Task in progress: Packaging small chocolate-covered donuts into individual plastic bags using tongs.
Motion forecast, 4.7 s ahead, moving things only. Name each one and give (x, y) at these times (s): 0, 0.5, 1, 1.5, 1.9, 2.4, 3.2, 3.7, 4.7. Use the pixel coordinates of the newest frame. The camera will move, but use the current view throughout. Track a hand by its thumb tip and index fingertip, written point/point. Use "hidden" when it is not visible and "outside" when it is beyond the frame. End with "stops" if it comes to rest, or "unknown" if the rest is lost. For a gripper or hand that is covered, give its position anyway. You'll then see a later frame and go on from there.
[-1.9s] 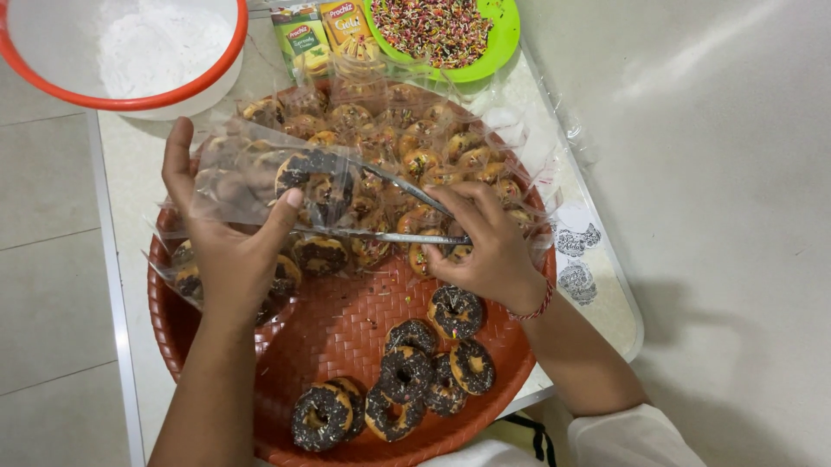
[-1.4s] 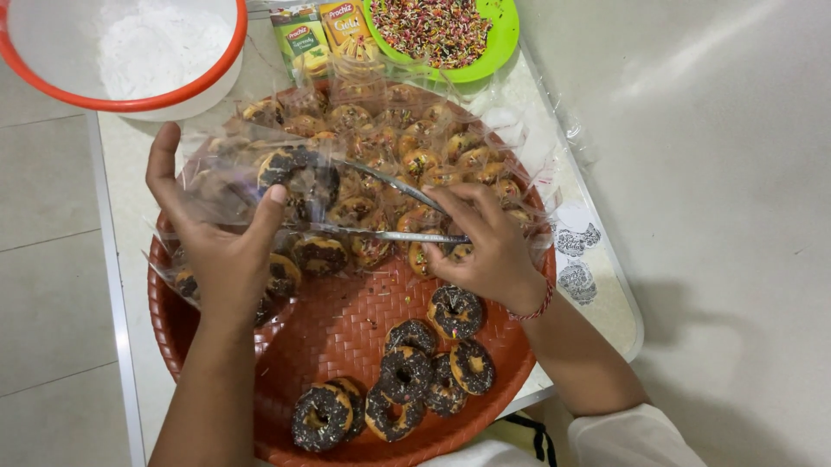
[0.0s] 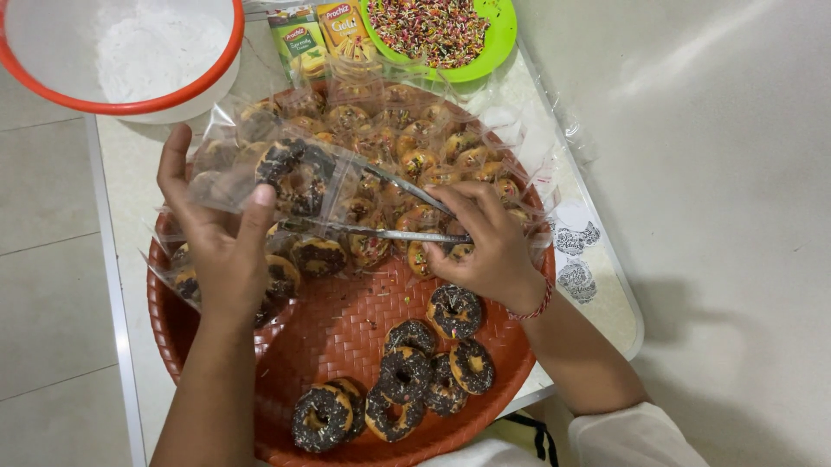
metal tongs: (396, 210) (395, 211) (395, 211) (396, 210) (397, 211) (395, 210) (395, 208) (391, 206) (379, 289)
chocolate-covered donut: (293, 178) (297, 181) (298, 180) (280, 177) (275, 176) (280, 176) (276, 250) (243, 357) (229, 331)
clear plastic bag: (277, 175) (279, 174) (284, 176) (267, 175) (273, 174) (290, 180) (276, 244) (241, 357) (222, 332)
left hand: (273, 189)/(179, 134) (263, 185)/(174, 140) (281, 189)/(182, 137) (261, 190)/(159, 144) (268, 186)/(167, 137) (294, 195)/(207, 135) (299, 259)/(223, 189) (228, 385)/(223, 270) (282, 351)/(266, 351)
right hand: (431, 240)/(434, 189) (433, 242)/(434, 188) (433, 242)/(434, 189) (431, 243)/(432, 190) (435, 237)/(431, 198) (437, 238)/(433, 197) (433, 237)/(432, 192) (427, 239)/(428, 188) (412, 286)/(392, 269)

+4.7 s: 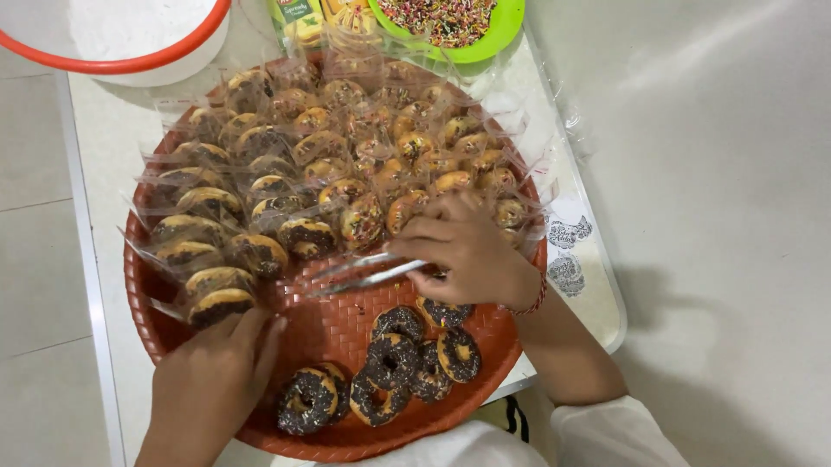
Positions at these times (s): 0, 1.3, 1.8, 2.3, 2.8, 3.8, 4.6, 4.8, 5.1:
metal tongs: (379, 270) (402, 286) stops
clear plastic bag: hidden hidden hidden (573, 109) (376, 228) (325, 191) (332, 194) (326, 186) (340, 186)
left hand: (275, 328)/(258, 328) (340, 223)/(319, 263) (326, 212)/(305, 241) (332, 219)/(312, 244) (360, 242)/(372, 229) (310, 213)/(303, 191) (318, 220)/(293, 188) (320, 221)/(295, 188) (326, 223)/(292, 179)
right hand: (411, 268)/(392, 249) (524, 115)/(522, 110) (527, 127)/(524, 117) (596, 95)/(595, 100) (401, 245)/(394, 227) (390, 284)/(370, 261) (386, 276)/(362, 226) (385, 273)/(367, 211) (386, 275)/(366, 222)

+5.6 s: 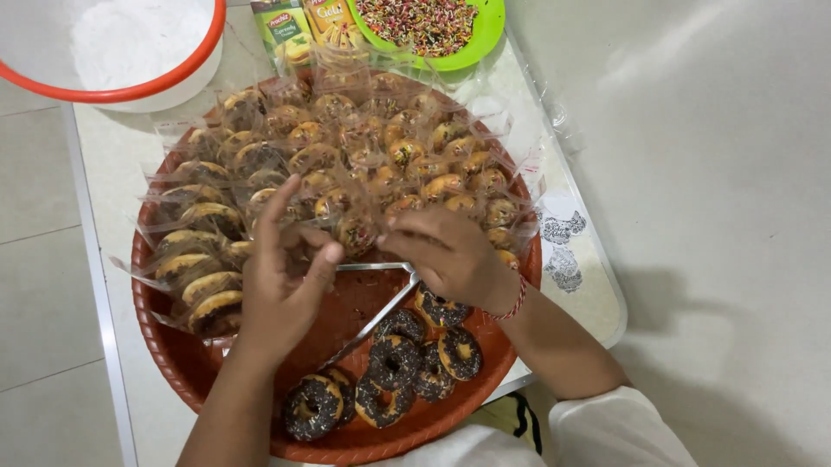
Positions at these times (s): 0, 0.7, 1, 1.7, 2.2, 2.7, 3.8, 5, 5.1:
metal tongs: (386, 285) (386, 285) (386, 285) (386, 285) (386, 285) (386, 285) (386, 285) (363, 300) (364, 296)
clear plastic bag: (344, 221) (361, 219) (358, 216) (362, 230) (362, 210) (357, 233) (363, 250) (256, 244) (257, 247)
left hand: (339, 247)/(292, 183) (373, 285)/(360, 221) (371, 282)/(357, 214) (379, 303)/(373, 218) (389, 291)/(376, 237) (386, 283)/(396, 266) (347, 270)/(298, 191) (189, 231)/(189, 211) (190, 232)/(192, 215)
right hand: (397, 247)/(380, 243) (406, 237)/(390, 214) (402, 237)/(383, 208) (394, 267)/(373, 251) (379, 270)/(363, 239) (387, 273)/(345, 236) (370, 315)/(337, 263) (396, 313)/(357, 257) (396, 301)/(361, 252)

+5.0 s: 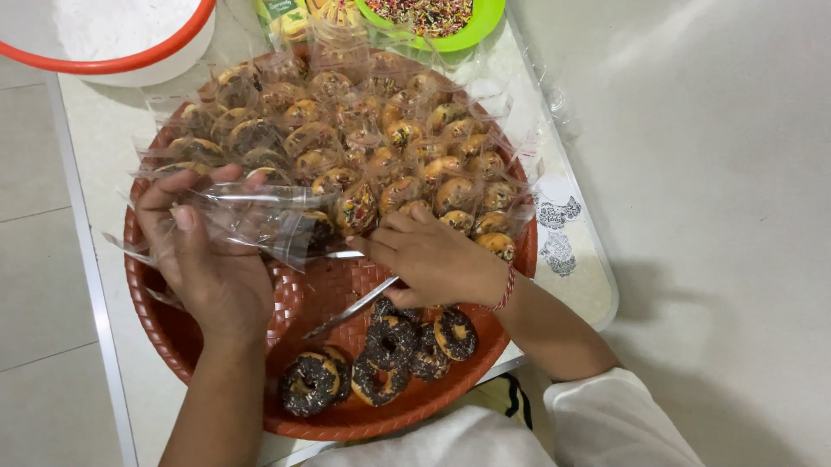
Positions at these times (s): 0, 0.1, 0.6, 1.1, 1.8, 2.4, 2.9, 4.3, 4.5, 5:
metal tongs: (364, 279) (364, 274) (504, 276) (503, 280) (383, 215) (393, 213) (391, 212) (390, 194) stops
chocolate-covered donut: (442, 292) (442, 292) (442, 292) (442, 292) (302, 221) (309, 216) (304, 210) (300, 175) (300, 179) (300, 187)
clear plastic bag: (253, 221) (255, 223) (252, 223) (249, 220) (231, 215) (239, 218) (262, 210) (261, 182) (265, 186) (276, 188)
left hand: (184, 204)/(183, 185) (185, 205)/(186, 189) (185, 211)/(181, 185) (191, 206)/(189, 189) (160, 229)/(149, 192) (231, 230)/(185, 169) (265, 231)/(204, 141) (271, 210)/(207, 165) (276, 213)/(212, 164) (287, 214)/(228, 162)
right hand: (394, 294)/(355, 238) (394, 282)/(359, 233) (526, 302)/(523, 247) (519, 308)/(518, 256) (413, 235)/(410, 177) (424, 234)/(425, 179) (413, 234)/(420, 181) (422, 218)/(437, 176) stops

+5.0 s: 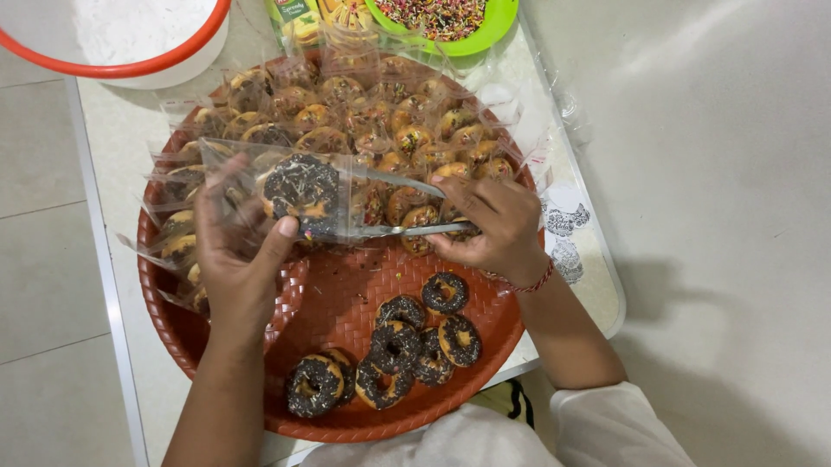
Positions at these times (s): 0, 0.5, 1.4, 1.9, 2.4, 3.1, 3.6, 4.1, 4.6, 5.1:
metal tongs: (396, 205) (396, 206) (397, 210) (398, 212) (399, 213) (416, 194) (414, 189) (414, 189) (391, 248) (391, 246)
chocolate-covered donut: (304, 195) (303, 196) (304, 199) (302, 204) (303, 208) (255, 206) (207, 292) (234, 280) (303, 271) (308, 265)
clear plastic bag: (283, 191) (289, 194) (303, 198) (315, 202) (318, 206) (260, 203) (191, 295) (236, 267) (304, 266) (309, 260)
left hand: (293, 217)/(237, 165) (300, 220)/(248, 169) (314, 227)/(265, 167) (325, 234)/(278, 170) (331, 243)/(288, 181) (257, 228)/(237, 200) (188, 319)/(207, 256) (258, 317)/(244, 280) (320, 301)/(290, 267) (294, 291)/(274, 253)
right hand: (427, 227)/(437, 181) (426, 226)/(437, 179) (424, 230)/(434, 184) (425, 232)/(433, 185) (426, 230)/(433, 187) (432, 216)/(454, 165) (430, 214)/(454, 159) (428, 216)/(453, 159) (420, 259)/(416, 217) (418, 259)/(418, 218)

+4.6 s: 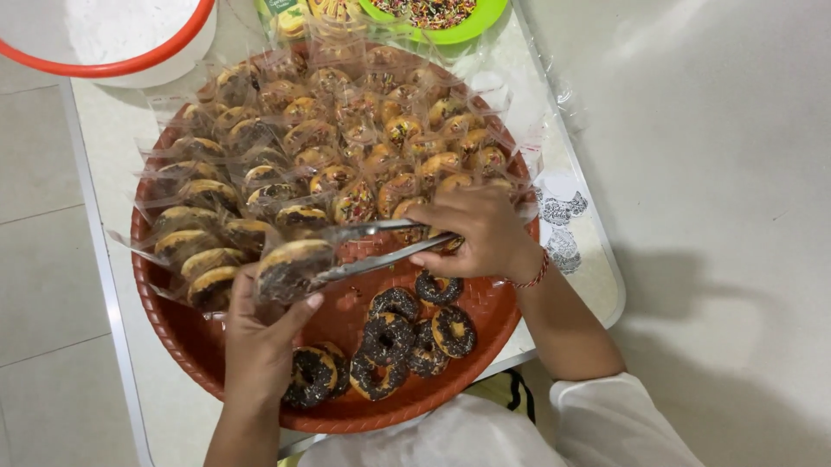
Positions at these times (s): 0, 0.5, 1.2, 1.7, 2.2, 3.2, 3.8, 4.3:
metal tongs: (383, 244) (382, 241) (390, 230) (385, 267) (386, 268) (402, 268) stops
chocolate-covered donut: (212, 287) (212, 287) hidden hidden (237, 289) (244, 307) (208, 288) (211, 291)
clear plastic bag: (205, 288) (205, 288) hidden hidden (239, 290) (242, 303) (208, 286) (211, 290)
chocolate-covered donut: (295, 269) (299, 262) (283, 252) (279, 251) (270, 252) stops
clear plastic bag: (295, 263) (299, 257) (283, 249) (279, 248) (270, 249) stops
left hand: (315, 299)/(284, 265) (288, 288)/(266, 251) (275, 275)/(249, 251) (268, 272)/(237, 241) (265, 275)/(223, 241) (260, 341)/(181, 288) (227, 313)/(163, 267) (228, 323)/(160, 252)
right hand: (412, 254)/(408, 212) (411, 254)/(410, 213) (428, 239)/(425, 204) (411, 276)/(404, 247) (410, 290)/(393, 247) (399, 250)/(406, 225) (402, 240)/(406, 225) (455, 207)/(449, 206)

